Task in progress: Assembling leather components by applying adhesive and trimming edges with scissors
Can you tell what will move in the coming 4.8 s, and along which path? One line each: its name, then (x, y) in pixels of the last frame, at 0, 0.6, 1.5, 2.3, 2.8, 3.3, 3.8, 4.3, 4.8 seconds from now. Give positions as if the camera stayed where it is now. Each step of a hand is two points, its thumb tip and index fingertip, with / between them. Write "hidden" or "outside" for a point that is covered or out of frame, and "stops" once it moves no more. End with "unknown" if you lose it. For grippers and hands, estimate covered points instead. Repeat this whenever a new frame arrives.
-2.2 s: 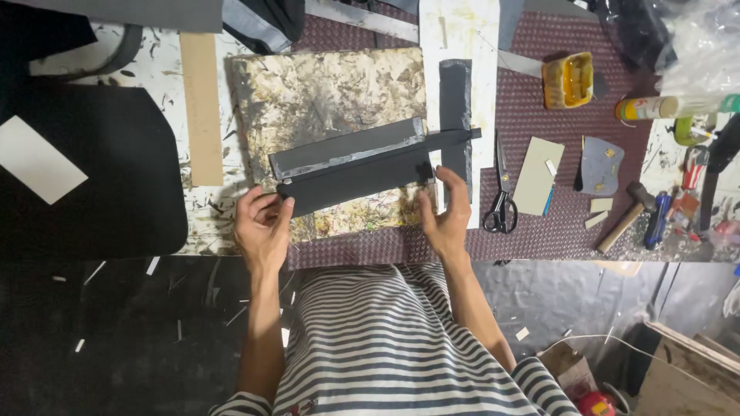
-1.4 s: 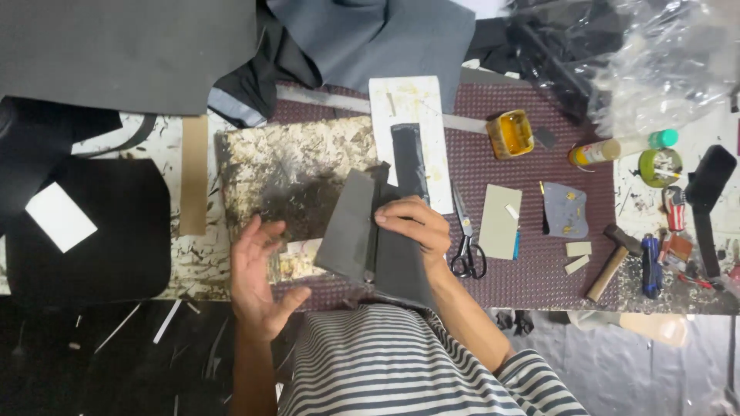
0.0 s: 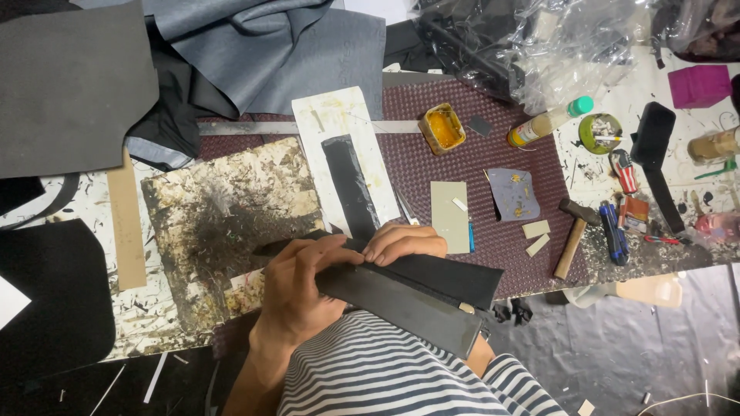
black leather zipper panel: (393, 287) (367, 205) (414, 165) (323, 201) (257, 245) (242, 270) (286, 241) (268, 248) (273, 242)
small white glue spreader: (460, 205) (460, 205) (460, 205) (460, 205) (460, 205) (460, 205) (460, 205) (455, 209) (466, 143)
left hand: (340, 277)/(339, 240) (355, 254)/(304, 171) (252, 248)/(260, 249) (341, 248)/(321, 208) (279, 251)/(241, 230) (277, 267)/(257, 270) (273, 239)/(288, 237) (234, 276)/(265, 240) (285, 226)/(267, 222)
right hand: (443, 296)/(379, 264) (359, 240)/(370, 219) (435, 171)/(432, 173) (352, 243)/(353, 215) (346, 250)/(341, 247) (331, 251)/(327, 215) (466, 208)/(474, 198) (457, 215)/(464, 211) (471, 146)/(469, 144)

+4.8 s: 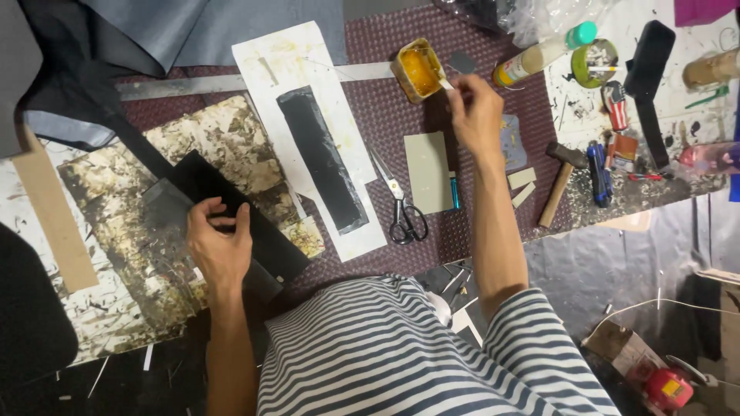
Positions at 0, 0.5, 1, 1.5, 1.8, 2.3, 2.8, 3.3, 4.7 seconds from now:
black leather zipper panel: (231, 225) (224, 223) (224, 215) (220, 224) stops
small white glue spreader: (446, 86) (440, 88) (435, 91) (326, 148) (241, 155) (193, 153) (185, 154) (209, 179) (404, 147)
left hand: (243, 206)/(220, 202) (217, 213)/(217, 222) (249, 193)/(214, 201) (236, 203)/(209, 200) (224, 210)/(205, 202) (212, 214)/(194, 201) (210, 213)/(196, 203) (213, 215)/(194, 201) (216, 218)/(193, 202)
right hand: (453, 90)/(451, 88) (431, 45)/(438, 70) (440, 100)/(441, 97) (331, 154)/(326, 145) (238, 170)/(235, 160) (199, 163)/(196, 153) (190, 158)/(191, 154) (216, 185)/(214, 175) (411, 143)/(410, 136)

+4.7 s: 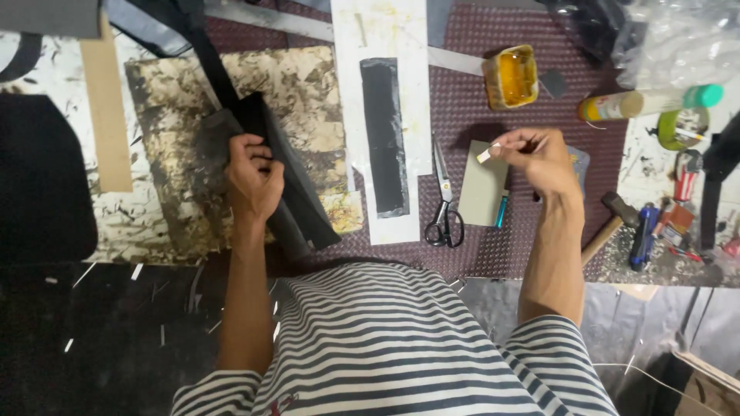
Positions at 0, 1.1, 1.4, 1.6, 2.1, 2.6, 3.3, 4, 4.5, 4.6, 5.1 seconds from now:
small white glue spreader: (486, 154) (320, 188) (329, 208) (337, 177) (300, 161) (330, 200) (335, 207) (388, 178) (488, 179) (507, 189) (532, 176)
left hand: (272, 164)/(256, 141) (270, 164)/(256, 141) (270, 165)/(256, 140) (269, 165)/(256, 142) (269, 166)/(256, 142) (268, 168)/(256, 141) (266, 168)/(254, 142) (270, 163)/(262, 141) (263, 160)/(263, 151) (264, 161)/(257, 151) (234, 154)/(231, 163)
right hand: (493, 152)/(494, 144) (321, 194)/(320, 186) (329, 213)/(330, 209) (332, 183)/(329, 181) (302, 161)/(303, 157) (330, 206)/(329, 204) (335, 207)/(333, 201) (391, 176)/(393, 167) (489, 185)/(497, 187) (509, 195)/(516, 198) (538, 188)/(541, 187)

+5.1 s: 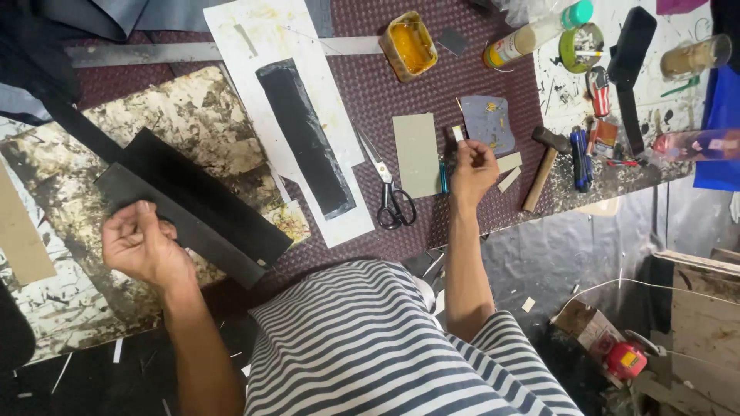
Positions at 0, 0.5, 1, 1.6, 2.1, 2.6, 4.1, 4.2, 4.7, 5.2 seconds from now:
black leather zipper panel: (194, 206) (194, 206) (180, 200) (108, 169) (154, 184) (158, 181) (151, 183) (151, 183) (151, 183) (146, 189)
left hand: (143, 202)/(143, 212) (167, 221)/(137, 201) (100, 223)/(28, 208) (90, 232)/(84, 207) (171, 217)/(166, 198) (171, 210)/(173, 195) (141, 224)/(130, 178) (145, 223)/(126, 177) (163, 233)/(152, 213) (139, 270)/(129, 259)
right hand: (463, 143)/(466, 142) (315, 204)/(322, 166) (55, 274)/(25, 199) (64, 168)/(55, 64) outside outside (151, 169)/(189, 89) (132, 220)/(154, 143) (242, 222)/(238, 199) (213, 267)/(204, 259)

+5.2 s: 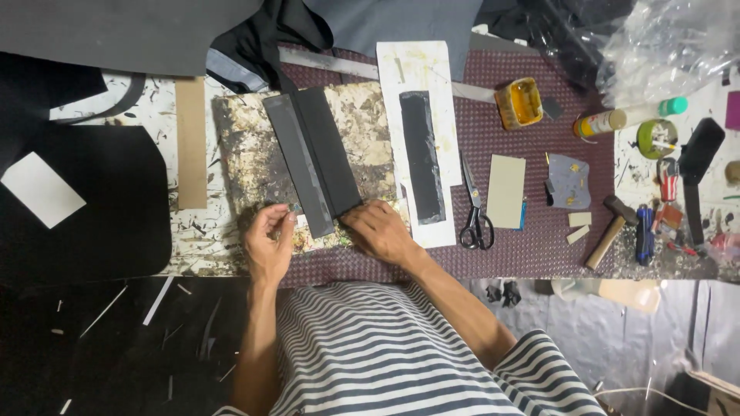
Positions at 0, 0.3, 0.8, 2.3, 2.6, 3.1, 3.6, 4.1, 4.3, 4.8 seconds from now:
black leather zipper panel: (313, 159) (317, 162) (338, 144) (259, 31) (247, 14) (289, 31) (296, 36) (287, 22) (287, 23) (300, 41)
black-handled scissors: (474, 208) (474, 208) hidden (464, 214) (487, 224) (377, 200) (378, 196) (378, 193) stops
left hand: (290, 219)/(286, 208) (327, 246)/(311, 180) (359, 219)/(360, 152) (307, 81)/(253, 23) (291, 52)/(255, 14) (323, 51)/(289, 3) (333, 49)/(301, 7) (320, 47)/(291, 8) (318, 50)/(291, 10) (343, 70)/(320, 34)
right hand: (350, 230)/(344, 222) (356, 223)/(347, 208) (390, 94)/(397, 42) (471, 243)/(475, 235) (482, 259)/(478, 241) (387, 237)/(367, 218) (387, 237)/(374, 226) (382, 233)/(379, 233) (380, 232)/(382, 234) (377, 221)/(380, 227)

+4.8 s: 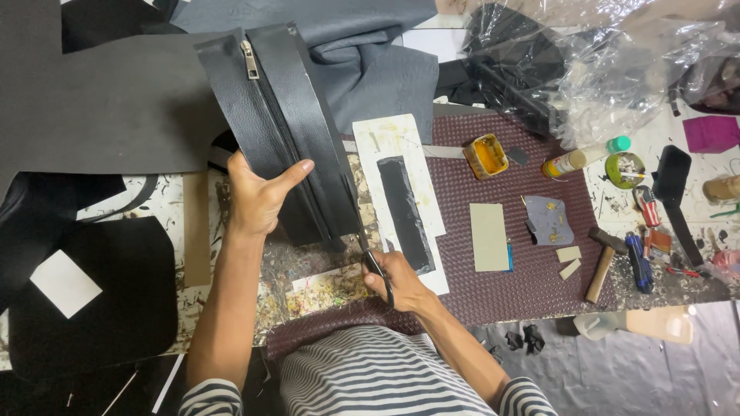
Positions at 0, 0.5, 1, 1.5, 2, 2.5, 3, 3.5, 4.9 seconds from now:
black leather zipper panel: (281, 136) (278, 137) (283, 141) (287, 143) (302, 157) (311, 162) (312, 167) (326, 180) (322, 200)
black-handled scissors: (365, 247) (364, 248) (362, 240) (364, 240) (369, 234) (371, 232) (368, 231) (371, 222) (419, 170)
left hand: (312, 158)/(290, 135) (308, 160)/(286, 135) (310, 164)/(291, 141) (308, 171)/(292, 151) (328, 181)/(316, 159) (336, 187)/(327, 168) (332, 177)/(317, 152) (343, 194)/(331, 169) (345, 214)/(332, 191)
right hand: (362, 277)/(367, 282) (362, 280)/(363, 284) (365, 273)/(358, 273) (360, 269)/(367, 276) (361, 264)/(358, 264) (360, 252)/(368, 268) (360, 258)/(363, 266) (362, 240)/(372, 257) (372, 206)/(385, 204)

